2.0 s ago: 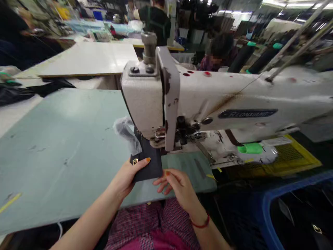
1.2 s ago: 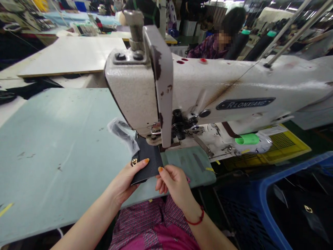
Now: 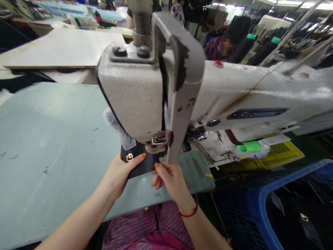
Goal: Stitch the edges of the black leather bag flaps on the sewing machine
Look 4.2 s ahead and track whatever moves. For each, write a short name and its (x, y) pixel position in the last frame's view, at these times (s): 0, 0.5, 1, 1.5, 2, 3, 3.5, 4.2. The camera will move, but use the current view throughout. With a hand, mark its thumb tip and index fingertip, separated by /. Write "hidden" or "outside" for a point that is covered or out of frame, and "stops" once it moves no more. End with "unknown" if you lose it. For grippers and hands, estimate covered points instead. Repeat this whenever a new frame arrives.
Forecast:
black leather bag flap with wrapped handle: (138, 151) (134, 146) (131, 143) (125, 141) (117, 138) (116, 165) (109, 167) (110, 170)
left hand: (145, 156)/(141, 150) (143, 147)/(139, 139) (142, 142)/(137, 135) (139, 142)/(134, 136) (138, 150)/(131, 146) (127, 201)/(126, 189) (132, 176)/(136, 159) (133, 173)/(135, 166)
right hand: (156, 163)/(152, 175) (154, 153)/(150, 164) (153, 150)/(147, 160) (149, 150)/(142, 166) (151, 151)/(146, 168) (159, 177)/(159, 180) (156, 171)/(161, 183) (158, 163)/(166, 177)

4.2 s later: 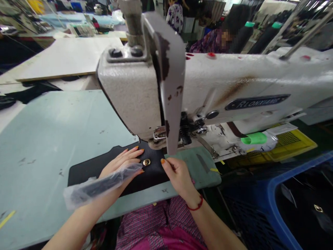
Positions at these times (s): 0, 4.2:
black leather bag flap with wrapped handle: (118, 169) (132, 202)
left hand: (140, 170)/(141, 164) (152, 146)/(150, 137)
right hand: (163, 160)/(171, 172) (151, 156)/(158, 169)

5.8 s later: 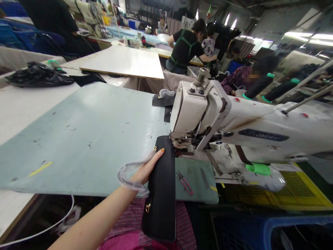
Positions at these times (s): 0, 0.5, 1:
black leather bag flap with wrapped handle: (162, 186) (159, 186) (131, 197)
left hand: (163, 150)/(167, 150) (160, 149)/(165, 150) (137, 169)/(132, 152)

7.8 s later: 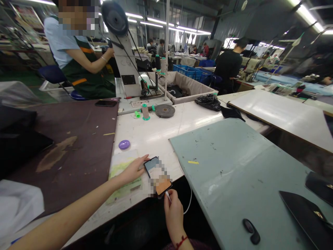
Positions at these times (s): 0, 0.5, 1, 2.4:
white charging cable: (188, 206) (185, 203) hidden (203, 207)
black ear-hook earbud: (251, 231) (251, 231) (255, 234) (193, 188)
left hand: (143, 168)/(148, 156) (182, 192)/(193, 184) (270, 249)/(267, 225) (198, 198)/(199, 191)

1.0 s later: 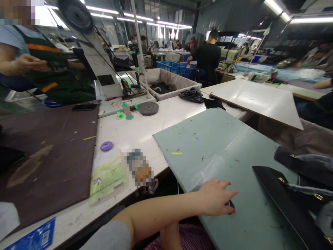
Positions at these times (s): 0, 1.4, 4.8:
white charging cable: hidden (178, 188) (179, 204)
black ear-hook earbud: (231, 205) (175, 175) hidden
purple earbud case: (107, 146) (107, 146) outside
left hand: (237, 213)/(237, 194) (175, 182)/(178, 176) outside

